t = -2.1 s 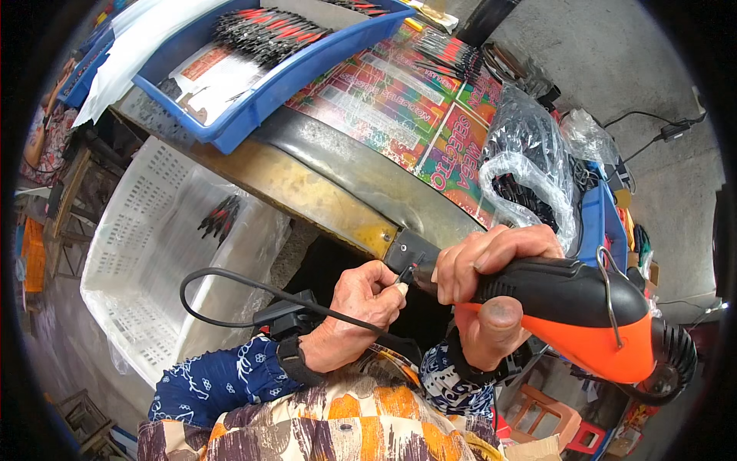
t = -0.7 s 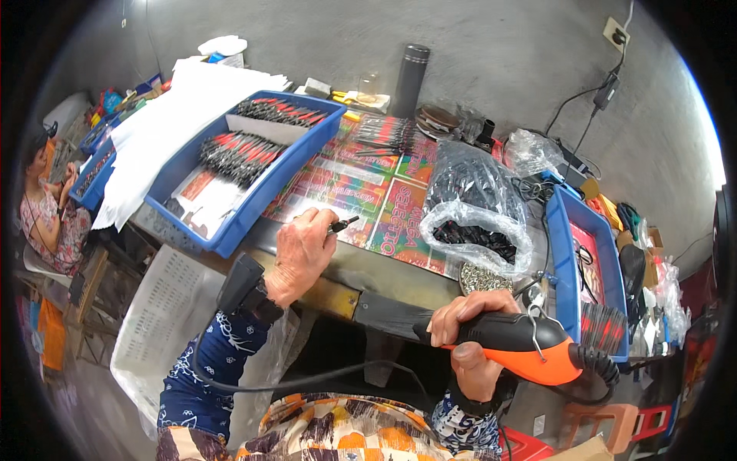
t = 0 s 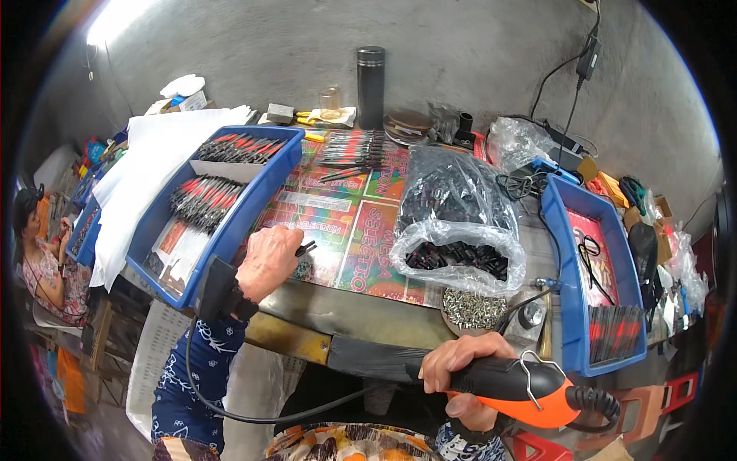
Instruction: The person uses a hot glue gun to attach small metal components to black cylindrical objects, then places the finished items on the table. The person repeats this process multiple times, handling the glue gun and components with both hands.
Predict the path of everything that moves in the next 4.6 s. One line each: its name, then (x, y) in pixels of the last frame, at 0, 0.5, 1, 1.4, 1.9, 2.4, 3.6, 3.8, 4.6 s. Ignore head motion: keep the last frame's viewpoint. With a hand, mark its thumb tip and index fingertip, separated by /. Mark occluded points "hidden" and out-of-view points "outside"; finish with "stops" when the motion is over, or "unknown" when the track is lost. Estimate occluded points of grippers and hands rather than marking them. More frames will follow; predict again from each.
orange and black electric screwdriver: (507, 386) (519, 375) (523, 371) (506, 397) (454, 443) (408, 444) (390, 413) (392, 413) (376, 404)
black and red drawing compass: hidden hidden hidden (359, 192) (336, 366) (349, 377) (351, 372) stops
black and red drawing compass: hidden hidden hidden (361, 190) (280, 267) stops
left hand: (293, 252)/(292, 245) (347, 174)/(344, 171) (349, 178)/(344, 176) (361, 198)/(359, 188) (328, 372)/(331, 367) (348, 377)/(351, 374) (354, 376)/(354, 384) stops
right hand: (436, 409)/(458, 357) (465, 398)/(476, 349) (454, 396)/(474, 348) (435, 417)/(469, 369) (391, 458)/(419, 400) (347, 446)/(368, 396) (353, 438)/(371, 372) (367, 446)/(377, 372) (336, 424)/(360, 360)

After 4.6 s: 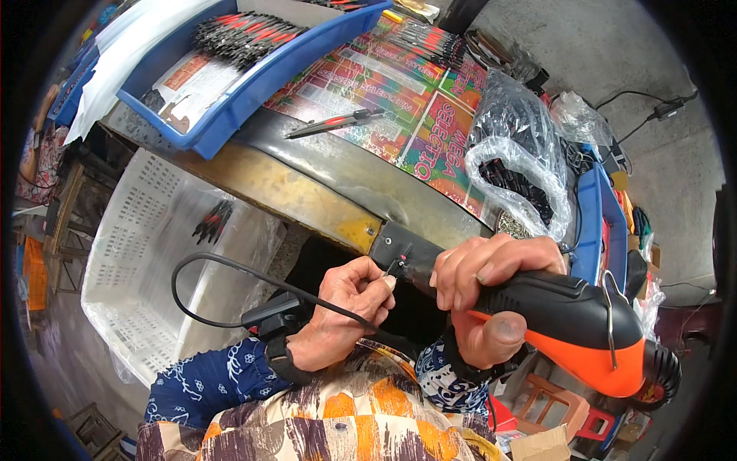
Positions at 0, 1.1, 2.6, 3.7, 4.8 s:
orange and black electric screwdriver: (550, 319) (542, 311) (542, 288) (535, 276) (412, 311)
black and red drawing compass: (391, 272) (393, 271) (391, 271) (391, 269) (375, 279)
left hand: (395, 278)/(388, 290) (395, 278)/(392, 291) (397, 277)/(392, 285) (396, 284)/(391, 286) (374, 284)/(377, 271)
right hand: (515, 347)/(494, 260) (501, 343)/(488, 245) (442, 366)/(457, 177) (431, 335)/(443, 225) (371, 309)/(390, 295)

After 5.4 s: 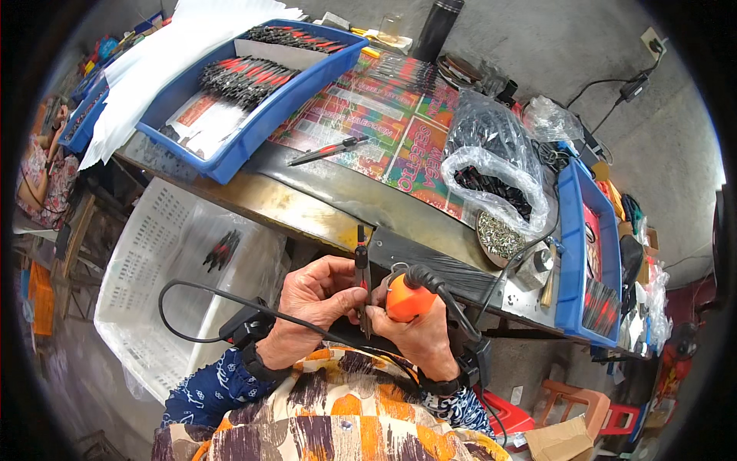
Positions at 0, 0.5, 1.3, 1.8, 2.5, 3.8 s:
black and red drawing compass: (363, 277) (362, 283) (355, 288) (350, 288) (356, 288) (356, 290)
left hand: (363, 290)/(364, 271) (362, 296)/(362, 272) (356, 302)/(357, 277) (351, 302)/(351, 280) (355, 299)/(354, 277) (359, 300)/(367, 282)
right hand: (366, 308)/(374, 286) (368, 307)/(373, 287) (367, 315)/(373, 294) (368, 318)/(379, 304) (365, 320)/(376, 300) (379, 311)/(389, 296)

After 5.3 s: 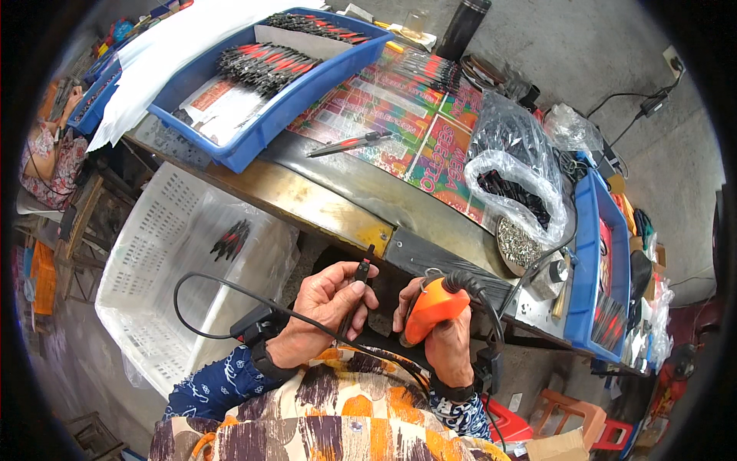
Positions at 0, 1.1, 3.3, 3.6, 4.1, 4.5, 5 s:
orange and black electric screwdriver: (433, 308) (434, 308) (418, 312) (396, 315) (405, 310) (407, 315) (412, 315)
left hand: (362, 284)/(374, 272) (366, 288)/(372, 280) (364, 282)/(370, 274) (363, 285)/(366, 270) (363, 303)/(361, 275) (362, 304)/(358, 279) (362, 305)/(359, 281)
right hand: (442, 320)/(406, 291) (450, 325)/(415, 288) (373, 328)/(392, 296) (366, 321)/(379, 303) (368, 326)/(380, 304) (367, 331)/(379, 303) (375, 330)/(384, 317)

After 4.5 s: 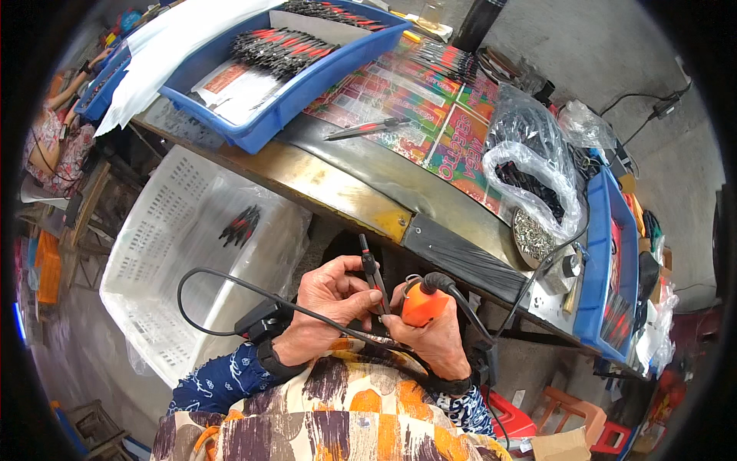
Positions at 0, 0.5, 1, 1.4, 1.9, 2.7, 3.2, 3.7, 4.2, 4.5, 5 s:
orange and black electric screwdriver: (423, 304) (427, 304) (430, 300) (426, 294) (432, 295) (573, 312) (583, 289) (578, 282) (574, 279) (578, 273) (578, 281)
black and red drawing compass: (374, 280) (373, 282) (376, 282) (375, 284) (384, 283) (410, 280) (418, 273) stops
left hand: (378, 291)/(374, 266) (377, 293)/(375, 268) (378, 294)/(380, 270) (381, 299)/(387, 283) (388, 299)/(394, 283) (413, 279)/(420, 274) (421, 274)/(423, 272) stops
right hand: (381, 320)/(394, 291) (389, 318)/(399, 306) (386, 316)/(400, 298) (425, 300)/(410, 276) (442, 295)/(413, 283) (551, 334)/(557, 265) (518, 290)/(557, 237) (534, 282)/(552, 232) (536, 272)/(538, 230) (553, 266)/(541, 230) (539, 281)/(552, 232)

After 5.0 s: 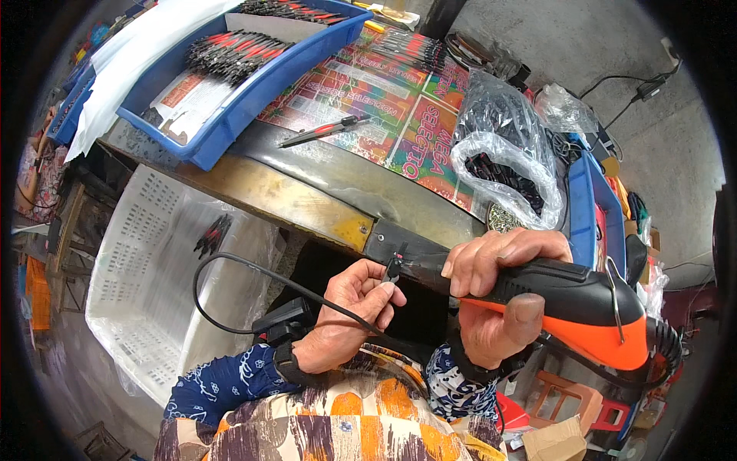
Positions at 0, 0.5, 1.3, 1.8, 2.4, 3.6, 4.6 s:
orange and black electric screwdriver: (553, 303) (545, 299) (541, 299) (546, 296) (568, 292) (593, 246) (545, 157)
black and red drawing compass: (388, 280) (387, 280) (388, 280) (389, 278) (388, 278) (415, 213) (394, 240)
left hand: (395, 283)/(394, 279) (394, 284)/(394, 278) (393, 285)/(394, 278) (395, 284)/(395, 278) (393, 285)/(394, 278) (426, 214)/(426, 203) (401, 236)/(405, 223)
right hand: (504, 307)/(523, 244) (531, 303)/(502, 240) (509, 298)/(493, 238) (528, 296)/(501, 237) (566, 287)/(540, 234) (552, 214)/(564, 196) (536, 161)/(552, 159)

